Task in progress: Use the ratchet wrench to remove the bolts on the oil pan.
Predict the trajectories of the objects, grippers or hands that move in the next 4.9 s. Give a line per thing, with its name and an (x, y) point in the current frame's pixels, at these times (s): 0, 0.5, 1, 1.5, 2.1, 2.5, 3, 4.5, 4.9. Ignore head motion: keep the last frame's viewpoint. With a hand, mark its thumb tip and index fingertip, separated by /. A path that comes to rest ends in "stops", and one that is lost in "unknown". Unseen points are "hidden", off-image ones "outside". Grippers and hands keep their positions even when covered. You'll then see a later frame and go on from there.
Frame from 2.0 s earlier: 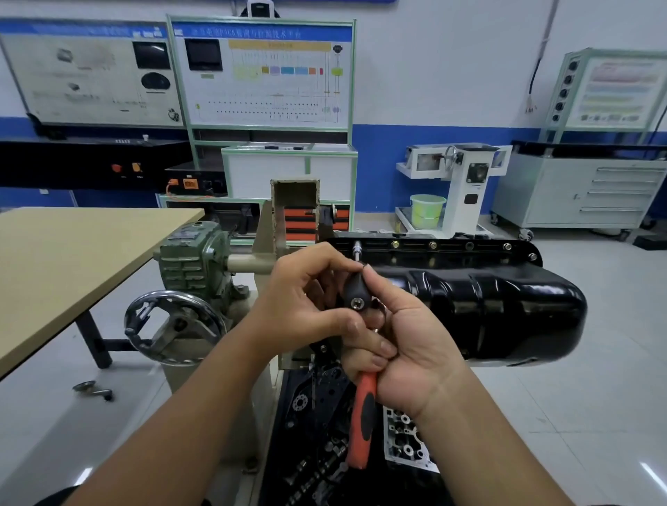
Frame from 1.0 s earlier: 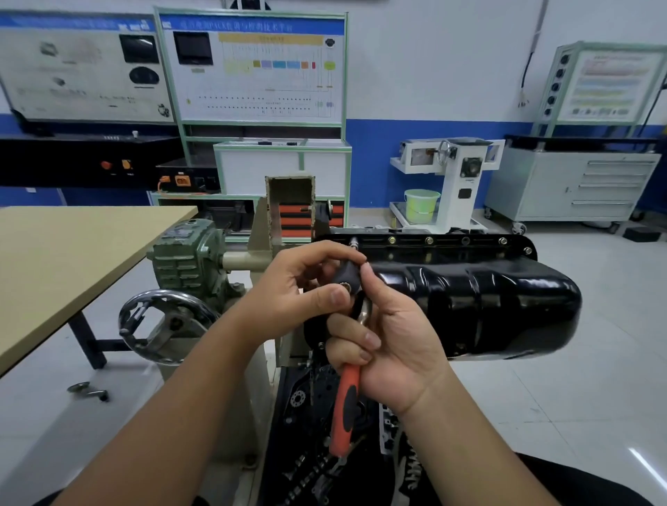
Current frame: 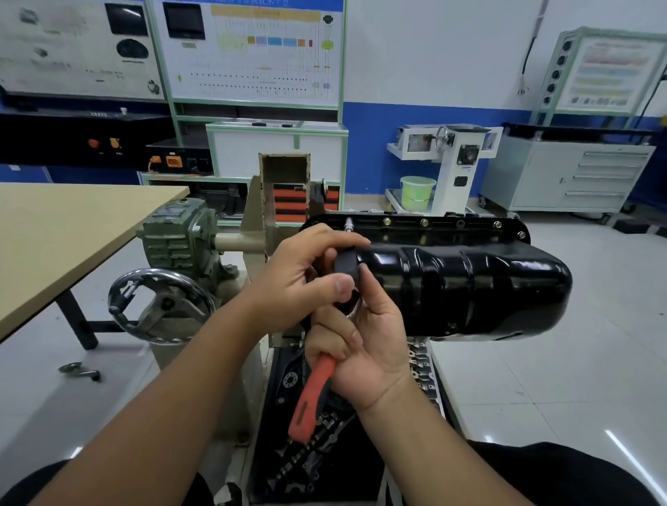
ratchet wrench with red handle: (326, 365) (326, 329) (339, 332) (338, 332) (336, 348) (334, 350) (336, 349) (410, 278) (422, 228)
socket driver with black handle: (346, 263) (334, 248) (329, 251) (335, 258) (335, 264) (341, 259) (347, 256) (375, 240) (387, 215)
left hand: (349, 272)/(367, 241) (336, 258)/(354, 230) (331, 262)/(336, 239) (338, 260)/(345, 235) (345, 275)/(352, 234) (352, 275)/(351, 239) (361, 273)/(355, 234) (373, 250)/(373, 223) (372, 232)/(370, 214)
right hand: (338, 265)/(311, 260) (333, 223)/(329, 255) (320, 215)/(318, 258) (328, 224)/(318, 255) (337, 232)/(314, 264) (349, 245)/(315, 263) (351, 244)/(315, 259) (380, 252)/(390, 246) (389, 227)/(397, 206)

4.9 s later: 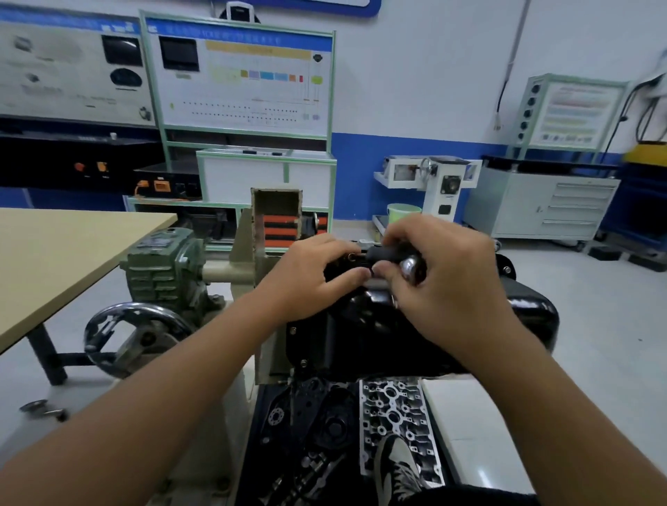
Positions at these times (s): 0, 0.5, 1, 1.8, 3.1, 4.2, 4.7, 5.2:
ratchet wrench with red handle: (415, 271) (392, 243) (438, 267) (430, 287) (466, 263) (471, 267) (464, 271) (513, 338)
socket driver with black handle: (379, 256) (374, 223) (381, 257) (382, 262) (419, 251) (420, 256) (413, 260) (436, 263)
left hand: (364, 270)/(361, 252) (347, 259)/(345, 255) (319, 264)/(330, 257) (337, 267)/(342, 250) (339, 251)/(340, 255) (336, 253)/(330, 253) (336, 252)/(333, 252) (340, 252)/(351, 250)
right hand: (382, 270)/(389, 250) (347, 219)/(370, 216) (400, 269)/(389, 240) (395, 247)/(402, 251) (435, 260)/(429, 245) (438, 261)/(431, 249) (427, 261)/(426, 253) (446, 265)/(453, 256)

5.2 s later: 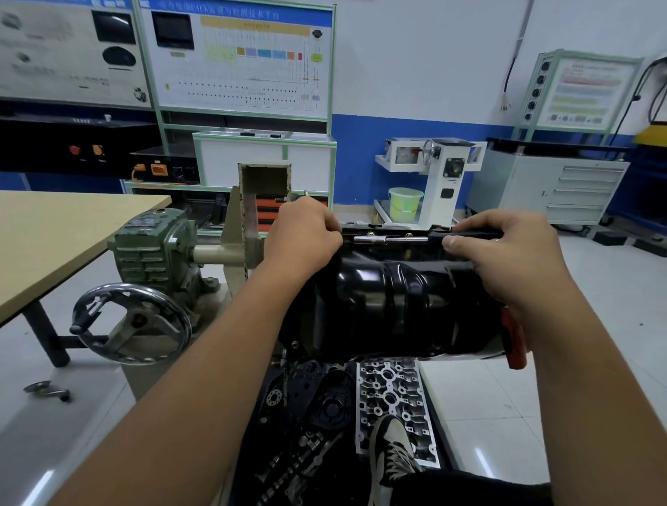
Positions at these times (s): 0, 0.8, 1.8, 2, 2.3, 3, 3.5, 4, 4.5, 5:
ratchet wrench with red handle: (509, 316) (474, 312) stops
socket driver with black handle: (429, 239) (412, 233) (415, 236) stops
left hand: (331, 230)/(342, 228) (331, 229)/(318, 231) (326, 222)/(319, 233) (331, 232)/(322, 235) (333, 229)/(326, 233) (326, 221)/(319, 231) (326, 221)/(317, 234) (332, 224)/(320, 229) (332, 230)/(326, 227) (329, 228)/(324, 226)
right hand: (440, 241)/(448, 231) (424, 229)/(433, 228) (424, 232)/(434, 227) (425, 231)/(435, 227) (427, 231)/(437, 223) (425, 232)/(433, 229) stops

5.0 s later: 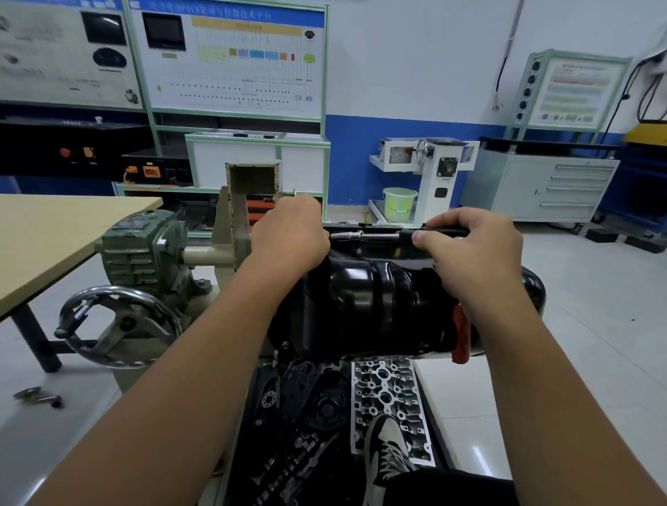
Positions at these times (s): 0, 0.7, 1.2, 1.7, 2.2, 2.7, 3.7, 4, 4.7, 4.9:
ratchet wrench with red handle: (460, 312) (479, 308) (493, 318) (448, 245) (475, 328) (458, 270) (484, 288) (495, 291) (493, 301) (454, 310)
socket driver with black handle: (402, 236) (429, 227) (429, 231) (412, 231) (399, 235) (377, 246) (393, 237) (397, 235) (398, 244) (389, 235)
left hand: (318, 227)/(314, 225) (320, 230)/(343, 224) (327, 231)/(338, 232) (356, 229)/(371, 221) (380, 246)/(388, 244) (384, 250)/(386, 237) (395, 246)/(396, 239) (397, 247)/(400, 239) (397, 249)/(407, 236) (395, 239)/(398, 237)
right hand: (414, 230)/(422, 226) (437, 220)/(447, 217) (442, 222)/(449, 215) (425, 227)/(428, 222) (378, 245)/(425, 216) (455, 217)/(465, 196) (446, 234)/(452, 220) (446, 235)/(451, 222) (445, 244)/(450, 239) (419, 238)/(438, 240)

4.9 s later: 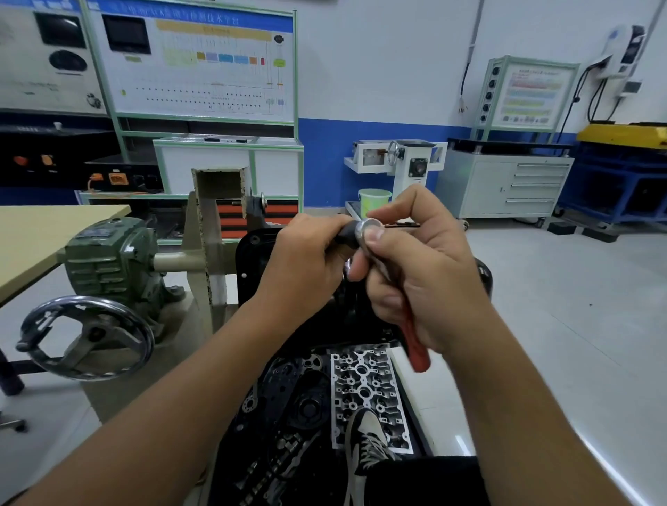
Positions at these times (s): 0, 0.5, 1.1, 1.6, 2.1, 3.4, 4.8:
ratchet wrench with red handle: (398, 294) (423, 296) (346, 275) (360, 257) (377, 272) (383, 295) (384, 296)
socket driver with black handle: (348, 233) (349, 249) (339, 254) (345, 249) (357, 256) (363, 270) (366, 275)
left hand: (354, 236)/(356, 233) (343, 252)/(352, 251) (348, 261)/(344, 257) (345, 260)/(356, 241) (347, 257)/(345, 249) (352, 270)/(363, 248) (343, 278)/(349, 254)
right hand: (367, 233)/(381, 233) (363, 249)/(370, 248) (305, 277)/(337, 257) (352, 262)/(343, 238) (384, 245)/(362, 233) (347, 307)/(381, 313) (348, 296)/(388, 302)

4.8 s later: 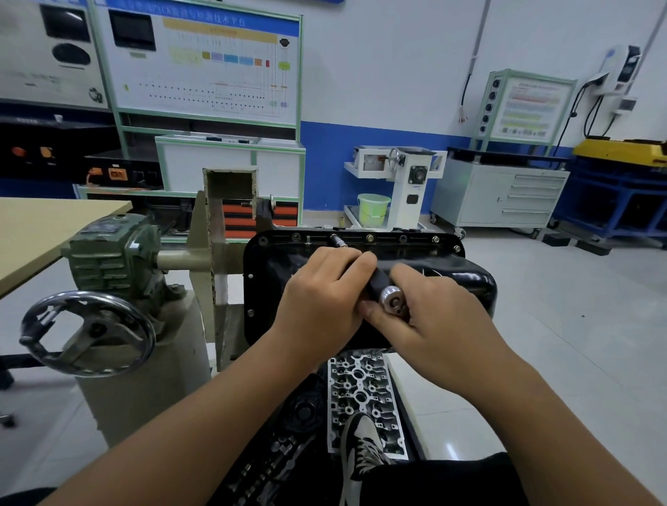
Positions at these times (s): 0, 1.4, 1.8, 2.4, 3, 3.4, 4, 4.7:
ratchet wrench with red handle: (396, 302) (414, 259) (403, 265) (385, 270) (419, 255) (412, 345) (407, 257) (420, 261)
socket driver with black handle: (375, 280) (357, 252) (360, 248) (364, 255) (356, 251) (343, 263) (358, 269) (369, 274)
left hand: (353, 282)/(359, 258) (346, 256)/(360, 237) (346, 256)/(363, 239) (352, 257)/(363, 240) (359, 254)/(355, 239) (348, 251)/(349, 249) (352, 274)/(353, 252) (358, 271)/(367, 255)
right hand: (361, 300)/(399, 307) (423, 258)/(409, 250) (399, 265)/(399, 273) (378, 279)/(384, 303) (420, 169)/(413, 194) (349, 242)/(383, 263) (350, 281)/(382, 298) (366, 275)/(393, 303)

